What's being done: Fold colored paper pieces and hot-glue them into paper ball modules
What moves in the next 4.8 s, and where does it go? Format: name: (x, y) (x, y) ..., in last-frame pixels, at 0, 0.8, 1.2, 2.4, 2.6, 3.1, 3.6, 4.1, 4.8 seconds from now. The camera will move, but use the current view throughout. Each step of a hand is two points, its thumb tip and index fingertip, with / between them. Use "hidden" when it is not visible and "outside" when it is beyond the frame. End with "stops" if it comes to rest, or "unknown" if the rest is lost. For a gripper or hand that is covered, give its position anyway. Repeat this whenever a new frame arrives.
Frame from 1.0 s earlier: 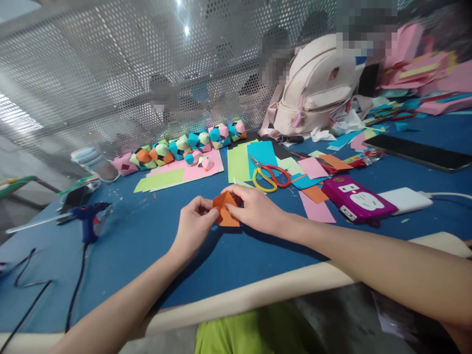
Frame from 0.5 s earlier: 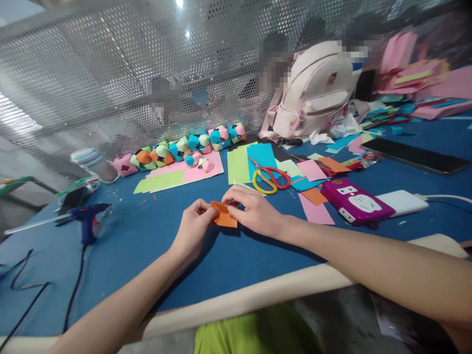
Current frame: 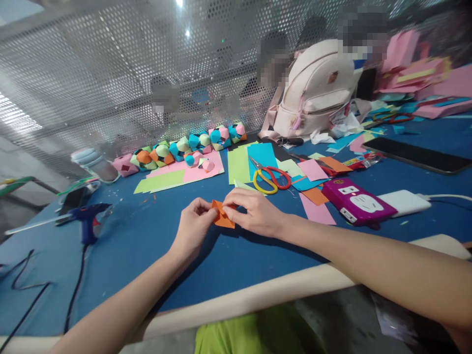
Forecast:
orange folded paper piece: (223, 215) (221, 212) (225, 216) (226, 217) (228, 217) (224, 218) (229, 229) (229, 230) (226, 218)
left hand: (218, 211)/(213, 213) (220, 211)/(218, 209) (221, 210)/(219, 209) (222, 211)/(221, 208) (225, 210)/(221, 208) (220, 209)/(216, 209) (224, 216)/(223, 218) (224, 218)/(223, 221) (222, 214)/(217, 218)

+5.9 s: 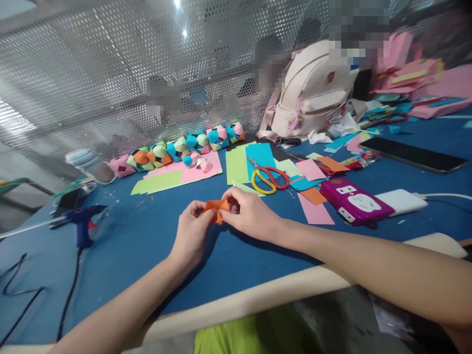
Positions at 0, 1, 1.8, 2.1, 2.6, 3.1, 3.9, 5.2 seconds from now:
orange folded paper piece: (218, 208) (218, 217) (219, 214) (219, 215) (220, 217) (222, 218) (223, 218) (219, 214)
right hand: (222, 211)/(225, 207) (227, 210)/(226, 216) (218, 204)/(220, 207) (216, 205)/(220, 212) (217, 208)/(218, 210) (222, 209)/(220, 215) (224, 207)/(220, 215) (223, 208)/(225, 212)

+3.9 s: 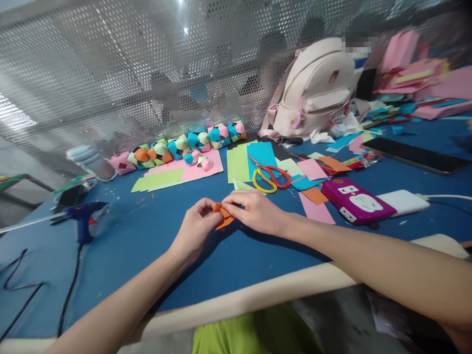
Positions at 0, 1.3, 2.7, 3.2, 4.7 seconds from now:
right hand: (225, 205)/(221, 213) (224, 206)/(226, 210) (230, 208)/(231, 213) (227, 207)/(228, 213) (228, 210)/(231, 216)

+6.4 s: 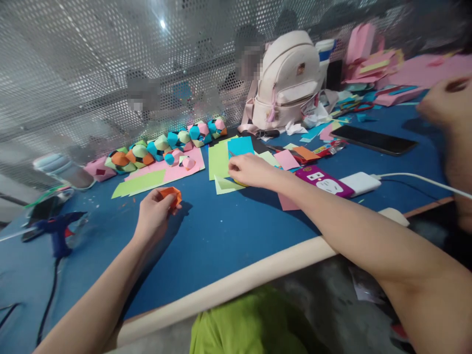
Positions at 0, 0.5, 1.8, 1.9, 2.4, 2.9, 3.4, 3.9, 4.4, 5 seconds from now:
orange folded paper piece: (172, 197) (179, 196) (190, 195) (188, 196) (182, 182) stops
pale green paper square: (225, 185) (215, 183) (217, 200) (216, 200) (217, 200) (213, 189) (208, 200) (214, 200) (224, 205) (227, 209)
left hand: (178, 196)/(176, 192) (182, 195)/(180, 192) (181, 193)/(184, 197) (180, 193)/(183, 199) (176, 181)/(178, 187) (206, 188)/(200, 179) (204, 198)/(202, 185) (208, 200)/(196, 180) (211, 210)/(212, 187) (215, 207)/(216, 192)
right hand: (232, 172)/(231, 175) (225, 179)/(226, 184) (226, 197)/(225, 197) (226, 197)/(225, 197) (227, 197)/(225, 196) (220, 185)/(224, 191) (213, 196)/(211, 192) (225, 192)/(223, 191) (235, 194)/(230, 199) (237, 195)/(232, 201)

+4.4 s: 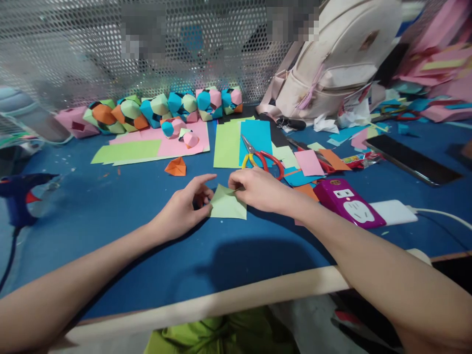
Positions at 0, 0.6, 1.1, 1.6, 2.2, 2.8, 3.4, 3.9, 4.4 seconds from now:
pale green paper square: (227, 204) (230, 209) (241, 189) (241, 189) (241, 189) (241, 189) (241, 189) (241, 189) (237, 191)
left hand: (211, 205)/(216, 178) (216, 204)/(220, 186) (227, 200)/(223, 206) (235, 209)/(228, 218) (233, 213)/(230, 225) (233, 205)/(227, 216) (244, 224)/(238, 233) (242, 236)/(233, 250) (205, 173)/(207, 180)
right hand: (241, 191)/(234, 196) (244, 193)/(236, 198) (230, 206)/(228, 204) (236, 212)/(230, 223) (242, 213)/(247, 228) (237, 210)/(238, 217) (247, 224)/(256, 238) (279, 158)/(283, 174) (254, 188)/(245, 179)

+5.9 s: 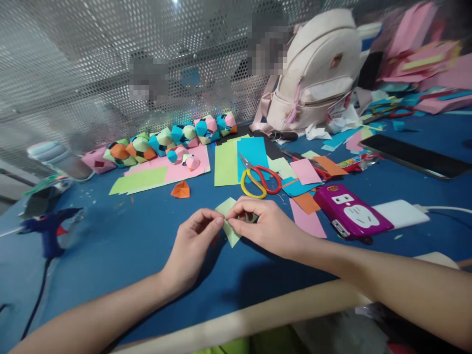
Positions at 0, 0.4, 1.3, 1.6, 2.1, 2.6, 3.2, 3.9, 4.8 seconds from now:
left hand: (225, 217)/(223, 225) (226, 216)/(223, 225) (235, 231)/(227, 241) (232, 227)/(225, 238) (240, 234)/(231, 244) (234, 229)/(228, 239) (240, 238)/(237, 245) (246, 253)/(246, 263) (238, 246)/(238, 254)
right hand: (233, 221)/(231, 227) (232, 222)/(230, 227) (234, 226)/(239, 233) (235, 228)/(236, 234) (241, 232)/(245, 245) (237, 233)/(241, 236) (247, 241)/(248, 252) (248, 256)/(257, 269) (252, 211)/(259, 224)

